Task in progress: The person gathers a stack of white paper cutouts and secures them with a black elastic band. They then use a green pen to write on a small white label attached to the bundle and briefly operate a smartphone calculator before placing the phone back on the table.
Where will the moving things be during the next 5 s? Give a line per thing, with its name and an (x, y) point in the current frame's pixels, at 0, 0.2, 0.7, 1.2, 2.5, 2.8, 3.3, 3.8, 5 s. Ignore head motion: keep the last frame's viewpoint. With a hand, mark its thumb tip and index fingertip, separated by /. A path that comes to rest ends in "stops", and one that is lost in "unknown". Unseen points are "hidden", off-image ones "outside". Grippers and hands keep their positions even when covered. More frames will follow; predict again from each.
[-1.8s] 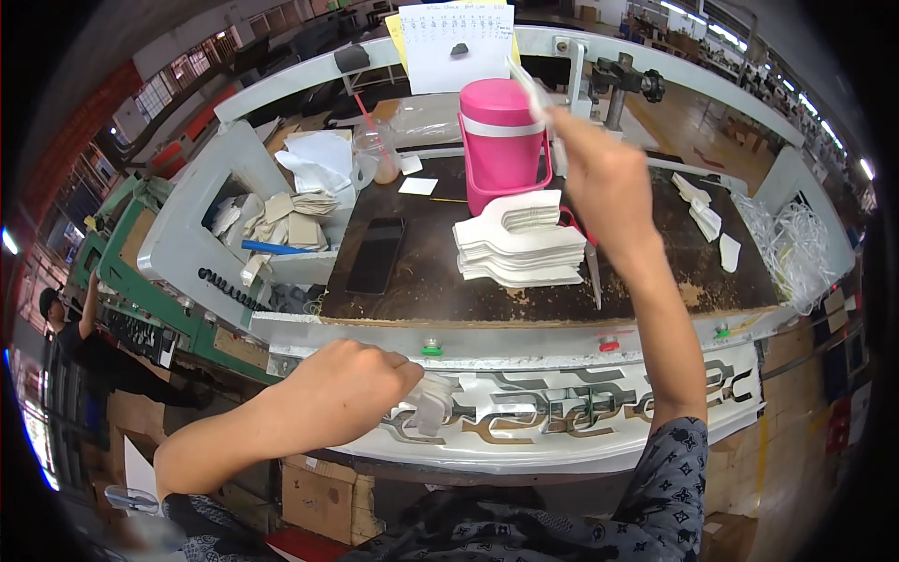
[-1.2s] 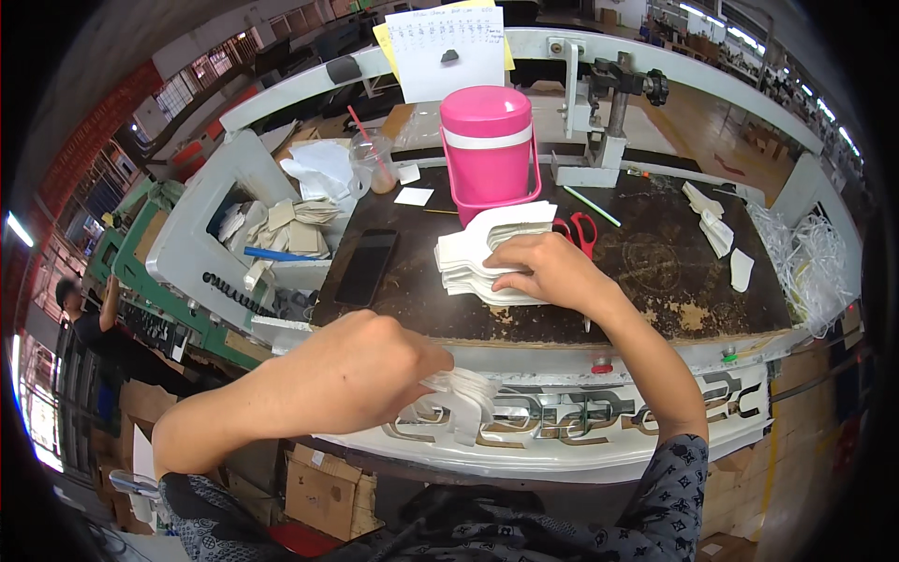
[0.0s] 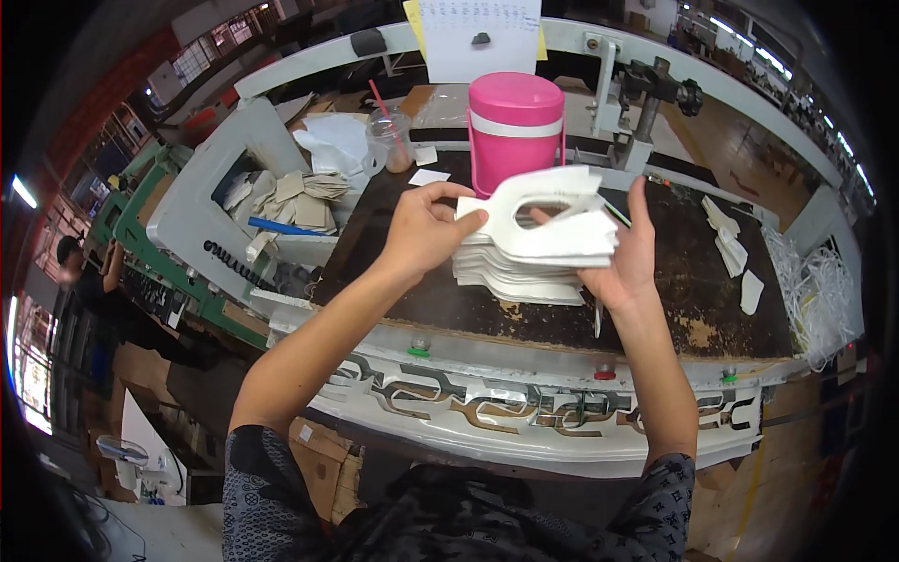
thick stack of white U-shaped cutouts: (517, 277) (517, 277) (513, 254) (519, 256) (519, 249) (523, 247) (515, 249) (526, 249) (526, 249)
thin stack of white U-shaped cutouts: (541, 218) (535, 232) (510, 224) hidden hidden hidden hidden hidden hidden
left hand: (483, 219)/(473, 204) (477, 222)/(467, 202) (464, 279)/(474, 212) (471, 270)/(487, 206) (487, 285)/(475, 225) (492, 283)/(478, 222) (441, 280)/(427, 214) (328, 278)/(329, 280) (89, 252)/(84, 241)
right hand: (644, 177)/(560, 180) (588, 201)/(594, 189) (547, 293)/(545, 252) (547, 301)/(537, 244) (536, 302)/(546, 268) (533, 308)/(541, 264) (533, 291)/(536, 233) (346, 387)/(356, 369) (263, 238)/(268, 221)

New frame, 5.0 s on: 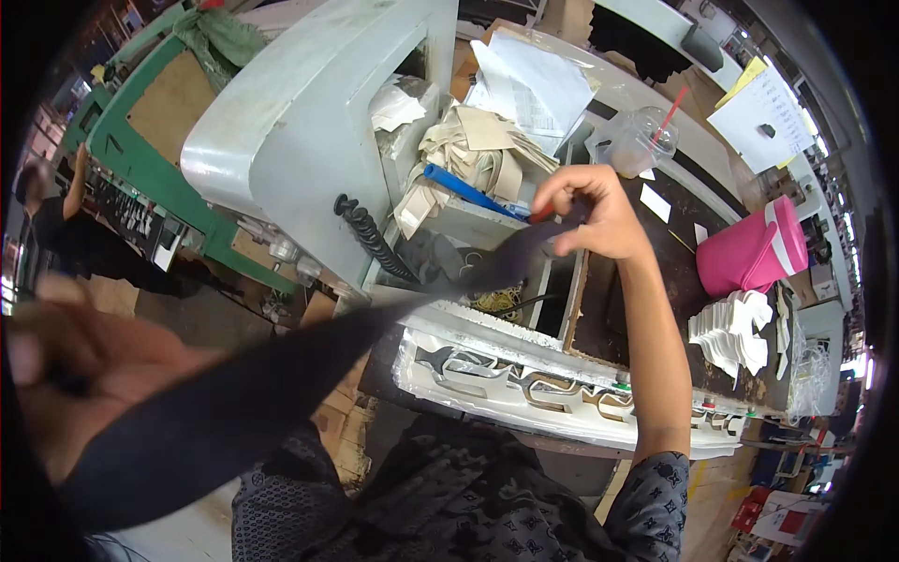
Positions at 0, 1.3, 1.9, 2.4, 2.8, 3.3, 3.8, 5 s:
black elastic band: (407, 306) (662, 430) (749, 404) (780, 432) (797, 391) (805, 358) (801, 356) (793, 343)
red-handled scissors: (742, 373) (742, 373) (742, 373) (742, 373) (742, 373) (736, 330) (764, 343) (738, 371)
right hand: (541, 248)/(535, 211) (650, 458)/(640, 457) (773, 420)/(769, 419) (780, 408)/(796, 378) (823, 360)/(819, 352) (846, 316)/(845, 307) (841, 313)/(838, 304) (837, 285)/(835, 276)

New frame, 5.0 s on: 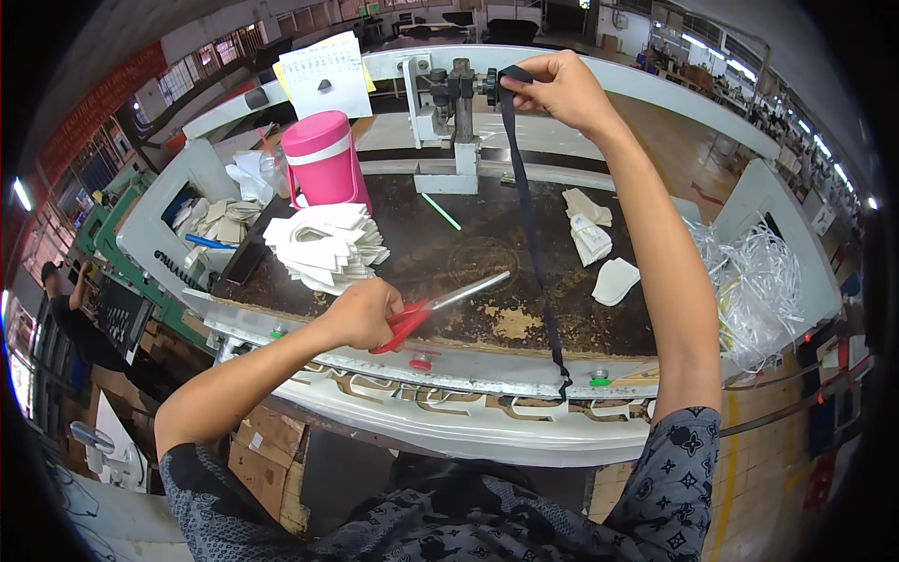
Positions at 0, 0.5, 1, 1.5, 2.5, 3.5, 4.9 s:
thick stack of white U-shaped cutouts: (324, 246) (324, 246) (324, 246) (324, 246) (310, 253) (287, 292) (284, 302)
black elastic band: (530, 225) (532, 210) (529, 119) (486, 151) (305, 347) (335, 346) hidden
red-handled scissors: (430, 306) (487, 282) (476, 284) (460, 293) stops
left hand: (398, 351)/(390, 319) (443, 328)/(452, 297) (431, 307)/(432, 287) (460, 259)/(446, 247) (295, 343)/(308, 349) (333, 340)/(336, 329) (338, 347)/(340, 326)
right hand: (501, 85)/(502, 83) (503, 57)/(501, 57) (510, 65)/(509, 66) (484, 132)/(478, 128) (302, 283)/(347, 251) (304, 347)/(297, 305) (307, 346)/(307, 321)

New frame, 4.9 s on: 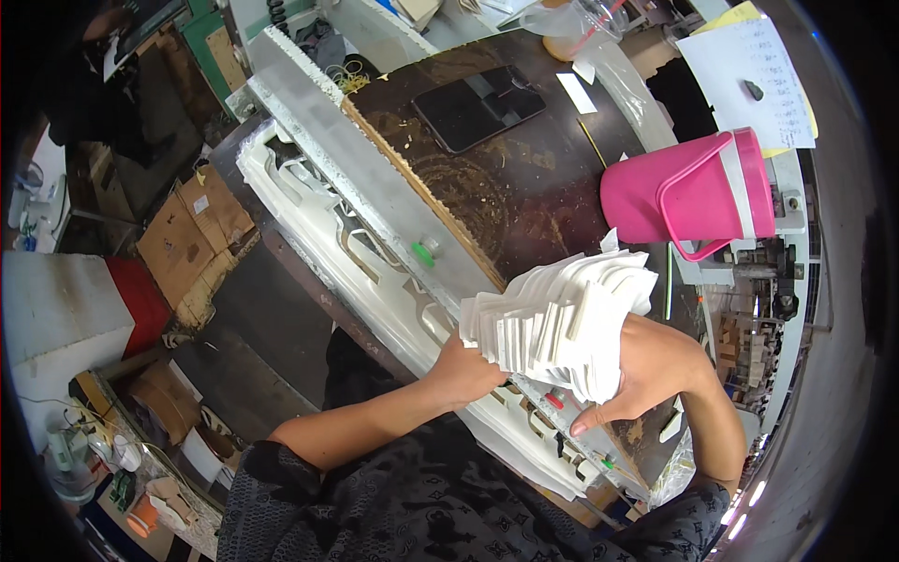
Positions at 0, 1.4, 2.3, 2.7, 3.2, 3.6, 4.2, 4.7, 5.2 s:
thick stack of white U-shaped cutouts: (562, 320) (594, 308) (594, 322) (638, 346) (680, 366) stops
black elastic band: hidden (484, 348) (489, 353) (551, 359) (584, 307) (593, 275) (597, 289) (587, 288) (577, 283)
left hand: (523, 359)/(530, 321) (528, 336)/(522, 303) (457, 369)/(462, 362) (545, 328)/(540, 335) (574, 289)/(593, 297) (580, 282)/(588, 276) (579, 287)/(590, 272) (566, 299)/(577, 295) (559, 282)/(580, 262)
right hand: (574, 434)/(558, 356) (603, 359)/(629, 343) (632, 319)/(646, 295) (634, 325)/(640, 319) (618, 281)/(623, 277) (601, 277)/(604, 275) (600, 294)/(604, 264) (595, 272)/(583, 267) (598, 277)/(589, 273)

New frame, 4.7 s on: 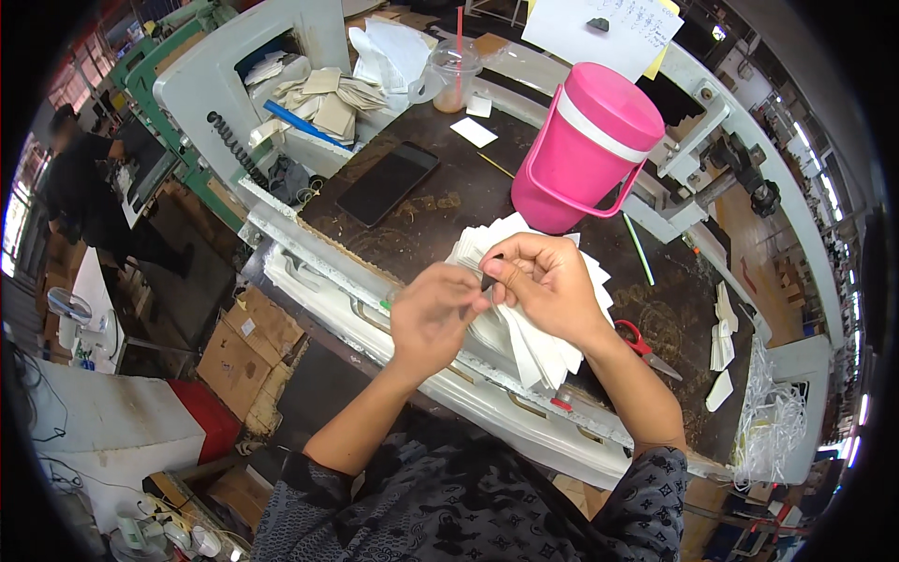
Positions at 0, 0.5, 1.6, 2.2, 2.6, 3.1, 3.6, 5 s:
thick stack of white U-shaped cutouts: (531, 306) (531, 306) (531, 306) (535, 312) (562, 321) (556, 333) (549, 344) (563, 308)
black elastic band: (487, 281) (481, 281) (515, 273) (520, 286) (540, 299) (531, 297) (525, 291) (549, 271)
left hand: (478, 297)/(476, 289) (474, 287)/(479, 264) (388, 282)/(395, 292) (365, 233)/(373, 255) (508, 307)/(498, 276) (524, 285)/(519, 279) (509, 284)/(505, 276) (534, 290)/(559, 222)
right hand: (488, 265)/(478, 266) (490, 268)/(481, 268) (649, 239)/(637, 238) (669, 245)/(666, 257) (592, 305)/(591, 298) (566, 287)/(569, 307) (541, 297)/(539, 303) (561, 290)/(579, 263)

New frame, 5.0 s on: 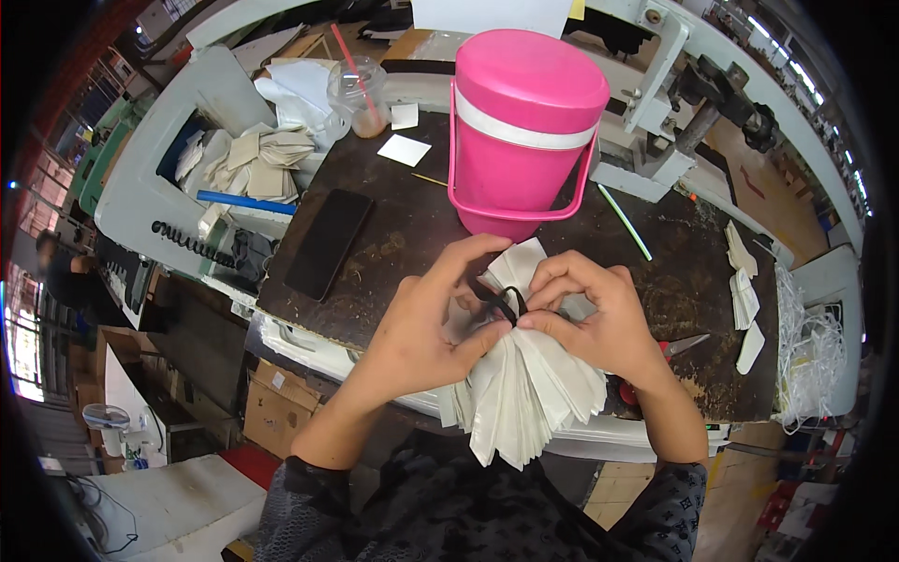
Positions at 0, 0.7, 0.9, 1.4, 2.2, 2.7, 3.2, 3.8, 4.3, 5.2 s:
thick stack of white U-shaped cutouts: (520, 362) (518, 363) (517, 366) (518, 366) (515, 359) (508, 359) (504, 352) (485, 352) stops
black elastic band: (507, 305) (512, 314) (519, 332) (520, 329) (509, 321) (501, 308) (502, 309) (488, 321) (483, 321) (478, 316)
small white rectangular label: (403, 149) (403, 149) (403, 149) (403, 149) (403, 149) (403, 149) (410, 151) (465, 279) stops
left hand: (497, 329)/(503, 245) (513, 328)/(479, 262) (505, 339)/(508, 243) (506, 328)/(492, 276) (492, 325)/(459, 314) (483, 306)/(450, 302) (407, 162)/(381, 135) (477, 282)/(471, 268) (477, 309)/(476, 295) (476, 302)/(478, 297)
right hand: (528, 321)/(540, 286) (539, 334)/(528, 319) (538, 340)/(524, 322) (531, 335)/(530, 325) (527, 325)/(521, 313) (514, 331)/(520, 322) (516, 316)/(527, 305) (496, 327)/(508, 303) (496, 321)/(506, 295) (496, 312)/(498, 289)

